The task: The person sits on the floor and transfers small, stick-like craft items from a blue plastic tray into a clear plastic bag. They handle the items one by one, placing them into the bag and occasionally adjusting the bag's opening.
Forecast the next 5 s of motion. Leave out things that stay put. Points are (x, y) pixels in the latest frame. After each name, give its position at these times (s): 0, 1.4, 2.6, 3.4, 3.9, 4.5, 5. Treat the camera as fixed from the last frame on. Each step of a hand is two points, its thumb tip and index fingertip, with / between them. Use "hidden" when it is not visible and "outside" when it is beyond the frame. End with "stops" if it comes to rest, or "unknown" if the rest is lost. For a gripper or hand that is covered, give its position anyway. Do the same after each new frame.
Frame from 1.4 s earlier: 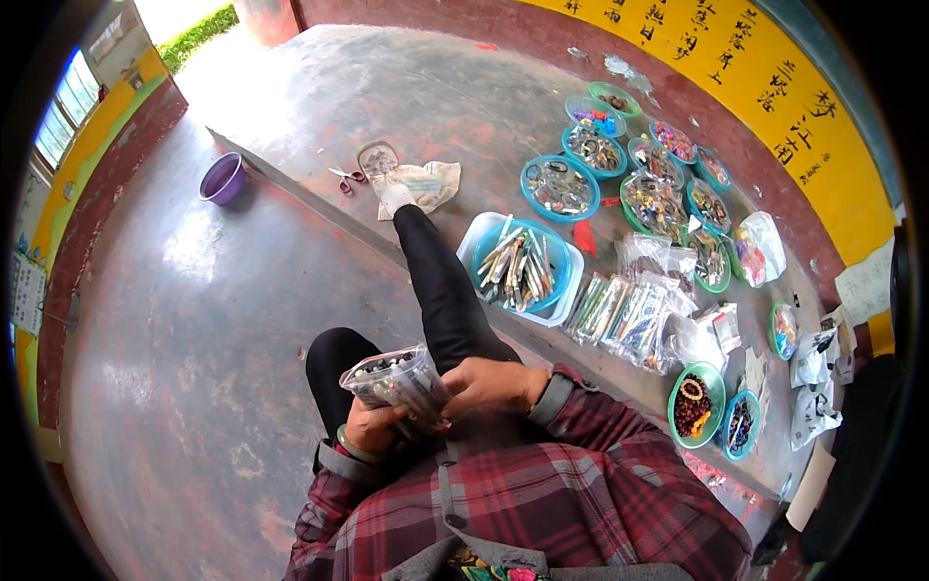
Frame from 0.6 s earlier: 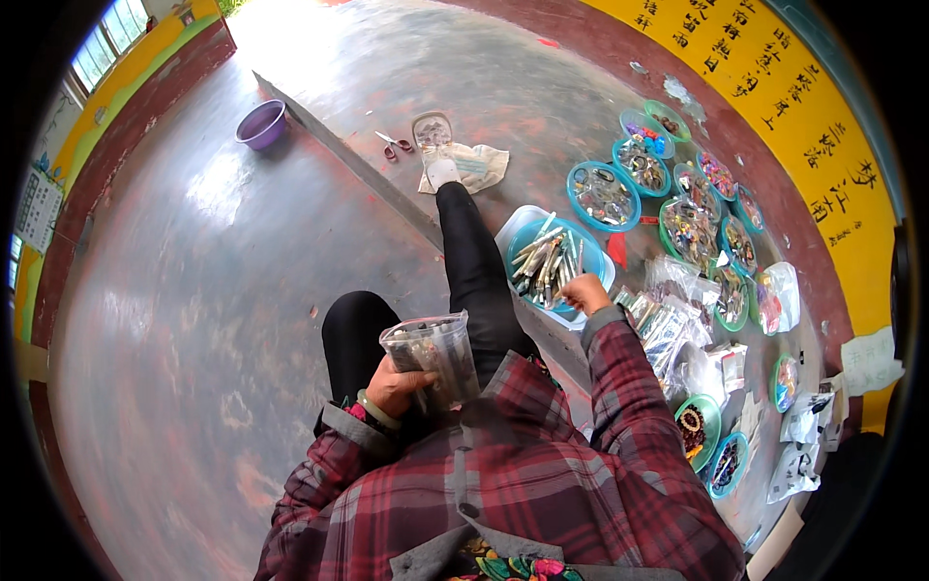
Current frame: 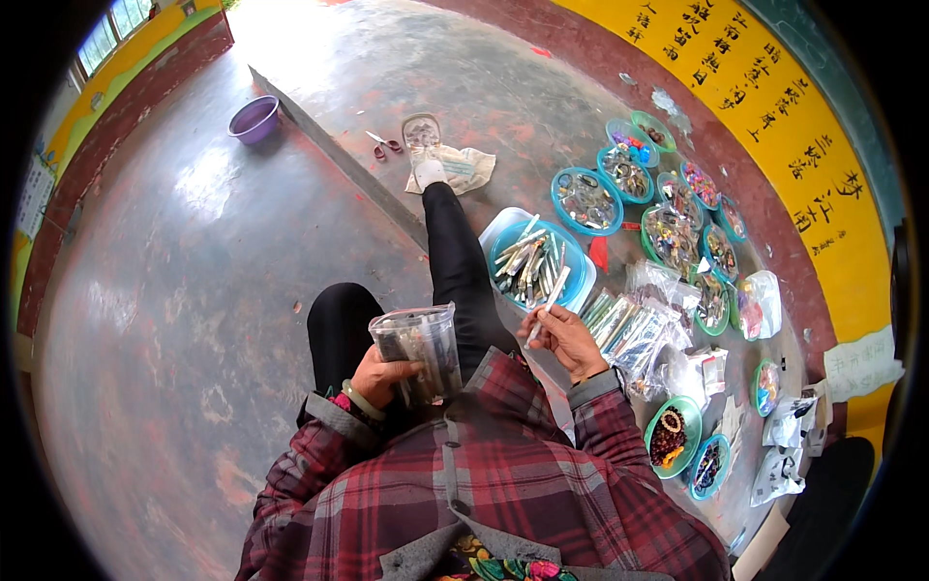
white wrapped pen: (549, 305) (460, 275) hidden hidden hidden hidden hidden
white pen with green label and gray tip: hidden hidden hidden hidden (537, 297) (549, 317) (535, 286)
right hand: (541, 314)/(531, 311) (468, 244)/(465, 219) (448, 321)/(436, 318) (529, 287)/(537, 283) (530, 291)/(536, 293) (543, 317)/(540, 313) (541, 269)/(527, 261)

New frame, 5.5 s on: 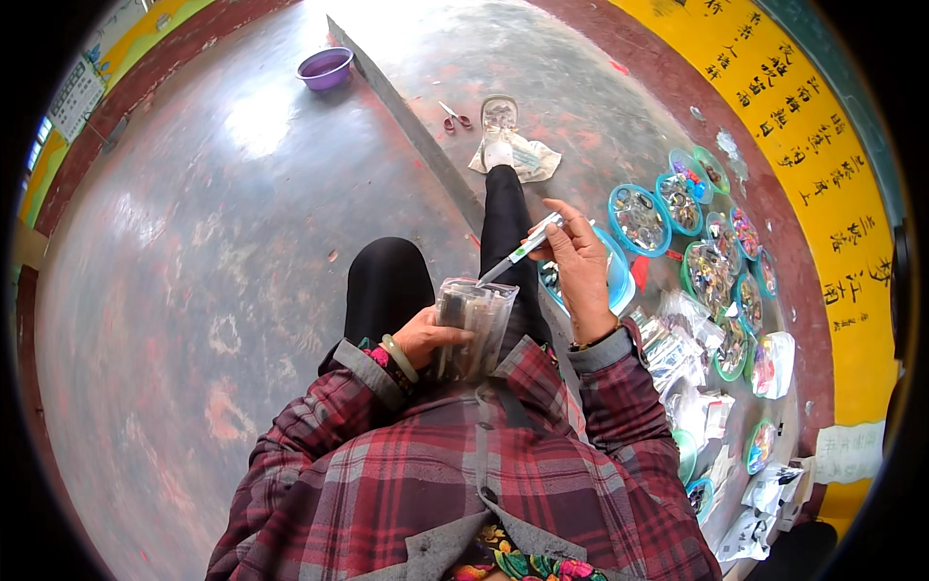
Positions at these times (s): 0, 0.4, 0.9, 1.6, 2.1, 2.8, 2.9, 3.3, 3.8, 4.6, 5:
white pen with green label and gray tip: (520, 250) (514, 248) (493, 259) (486, 278) hidden hidden hidden hidden hidden hidden hidden
dark slim wrapped pen: hidden hidden hidden hidden hidden hidden hidden hidden (587, 315) (610, 275) (581, 278)
left hand: (468, 336)/(481, 313) (468, 341)/(482, 318) (473, 345)/(485, 323) (474, 343)/(487, 322) (473, 336)/(482, 319) (463, 333)/(475, 308) (462, 333)/(476, 308) (461, 337)/(474, 313) (466, 337)/(478, 314) (470, 342)/(480, 318) (471, 359)/(487, 323)
right hand: (548, 223)/(544, 200) (535, 219)/(533, 198) (502, 232)/(499, 215) (490, 261)/(488, 243) (474, 302)/(472, 290) (586, 268)/(589, 257) (595, 278)/(597, 272) (585, 290)/(588, 290) (591, 319)/(590, 315) (604, 275)/(603, 251) (580, 278)/(620, 219)

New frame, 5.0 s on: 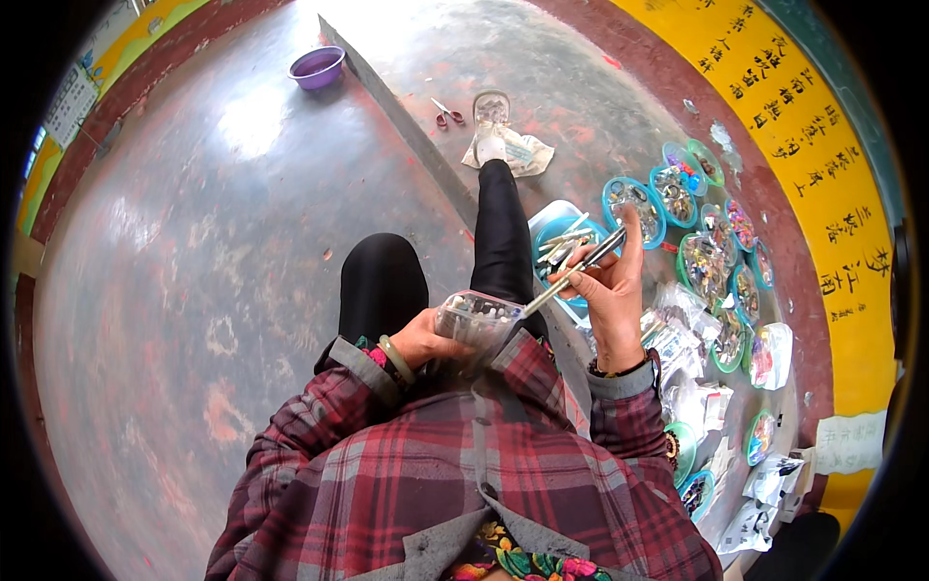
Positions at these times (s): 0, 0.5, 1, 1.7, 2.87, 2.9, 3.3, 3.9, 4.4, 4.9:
clear zip bag full of pens: (473, 333) (475, 332) (478, 332) (468, 330) (454, 309) (455, 310) (449, 307) (492, 283) (623, 327) (619, 321)
dark slim wrapped pen: (575, 270) (528, 269) (507, 283) (487, 301) hidden hidden hidden hidden hidden hidden
left hand: (466, 354)/(482, 317) (470, 351)/(484, 314) (473, 340)/(488, 315) (467, 328)/(481, 313) (440, 297)/(461, 287) (443, 300)/(461, 288) (431, 294)/(451, 278) (489, 266)/(497, 240) (424, 234)/(443, 247) (441, 250)/(455, 264)
right hand: (574, 270)/(613, 210) (536, 261)/(558, 207) (508, 286)/(507, 237) (480, 310)/(478, 291) (475, 319)/(467, 298) (475, 320)/(467, 301) (467, 323)/(461, 302) (491, 318)/(498, 285) (615, 339)/(620, 333) (615, 319)/(624, 331)

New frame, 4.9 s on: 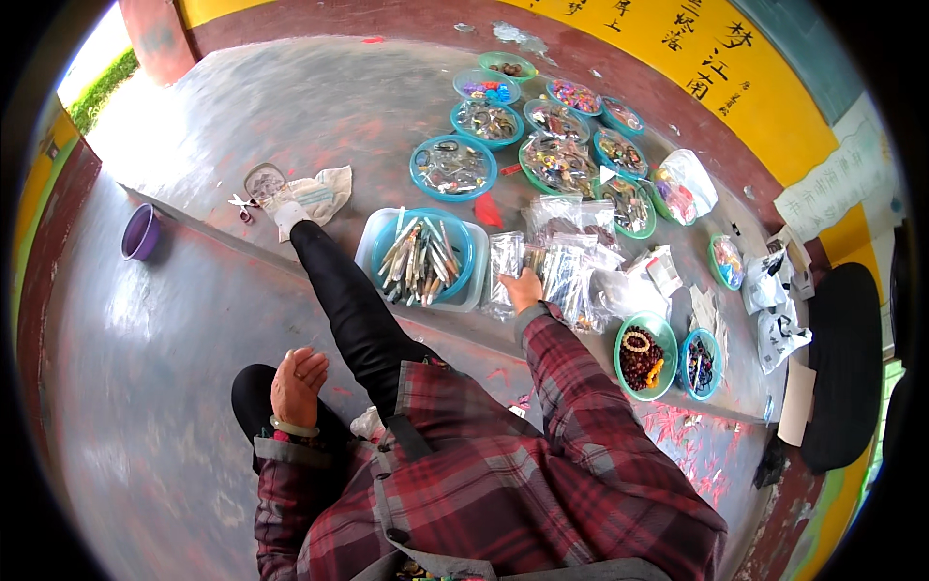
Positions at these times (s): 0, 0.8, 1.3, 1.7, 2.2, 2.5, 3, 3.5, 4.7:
clear zip bag with red seal line: hidden hidden (610, 292) (607, 281) (334, 329) (334, 367) (331, 394) (347, 405) (353, 416)
left hand: (286, 353)/(310, 351) (289, 354)/(312, 351) (289, 353)/(310, 351) (291, 356)/(310, 353) (344, 385)/(299, 340) (315, 382)/(250, 353) (310, 401)/(313, 390) (338, 405)/(340, 401) (351, 413)/(348, 411)
right hand: (499, 274)/(518, 277) (493, 306)/(499, 278) (589, 307)/(585, 307) (615, 295)/(609, 287) (392, 340)/(375, 349) (380, 356)/(369, 365) (355, 372)/(344, 334) (353, 394)/(353, 388) (359, 412)/(353, 400)

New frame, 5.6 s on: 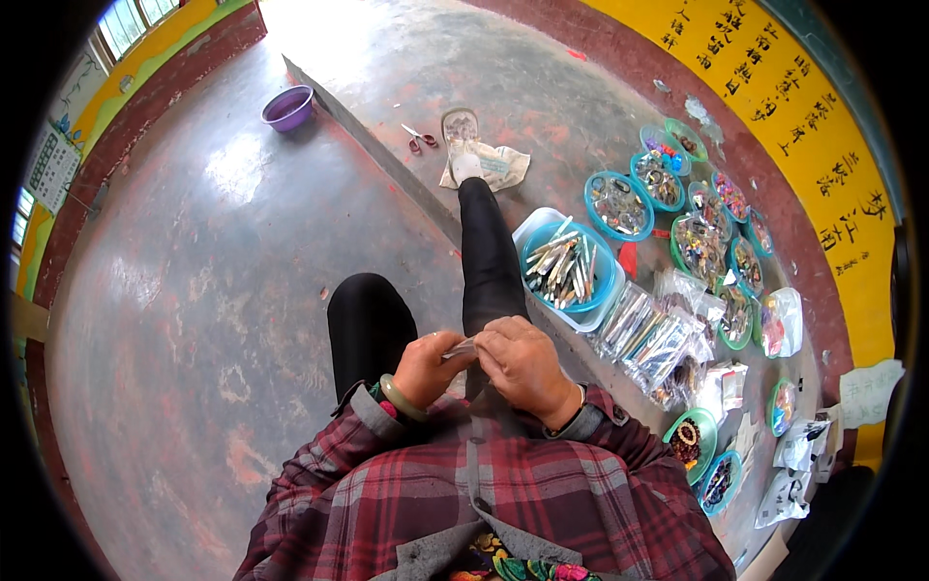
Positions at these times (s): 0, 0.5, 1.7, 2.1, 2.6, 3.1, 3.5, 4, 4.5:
clear zip bag with red seal line: (462, 353) (467, 356) (456, 324) (449, 323) (447, 323) (473, 324) stops
pale brown wrapped pen: hidden hidden hidden hidden hidden (591, 265) (591, 265) (593, 280) (538, 277)
left hand: (469, 356)/(465, 346) (469, 357)/(469, 346) (450, 331)/(455, 312) (448, 329)/(456, 315) stops
right hand: (481, 350)/(480, 342) (475, 352)/(472, 346) (474, 336)/(453, 316) (468, 336)/(448, 310) (468, 337)/(452, 313) (587, 281)/(587, 282) (580, 285)/(583, 287) (581, 296)/(578, 292) (515, 299)/(519, 276)

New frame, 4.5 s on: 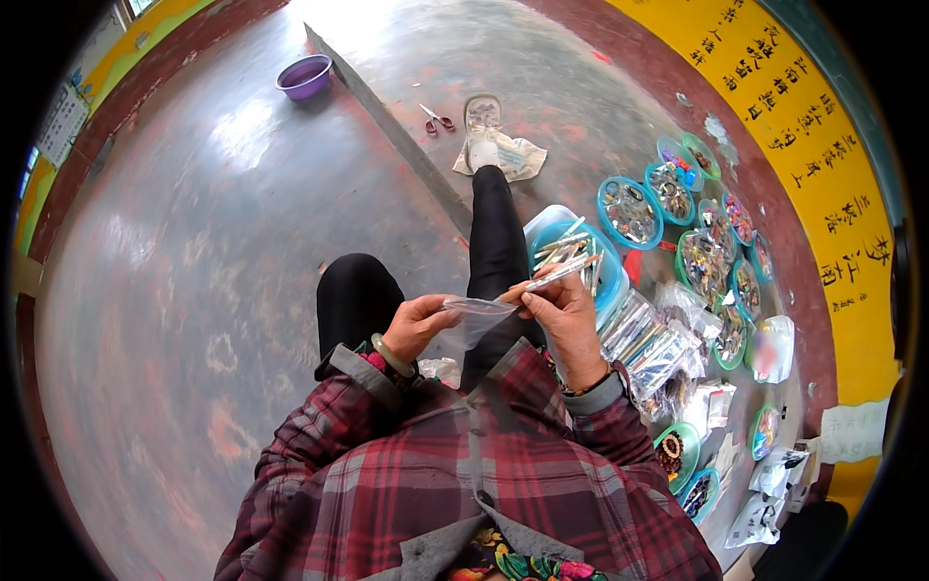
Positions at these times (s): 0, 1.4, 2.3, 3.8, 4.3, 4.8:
clear zip bag with red seal line: (473, 321) (465, 329) (446, 298) (480, 279) (480, 307) (470, 319)
pale brown wrapped pen: (553, 276) (467, 316) (440, 326) hidden hidden hidden
left hand: (453, 312)/(462, 300) (463, 325)/(470, 316) (405, 274)/(418, 264) (448, 313)/(458, 288) (452, 311)/(461, 293) (463, 326)/(472, 318)
right hand: (527, 295)/(533, 273) (481, 316)/(480, 307) (472, 335)/(471, 314) (493, 322)/(489, 320) (512, 345)/(510, 348) (524, 319)/(520, 305)

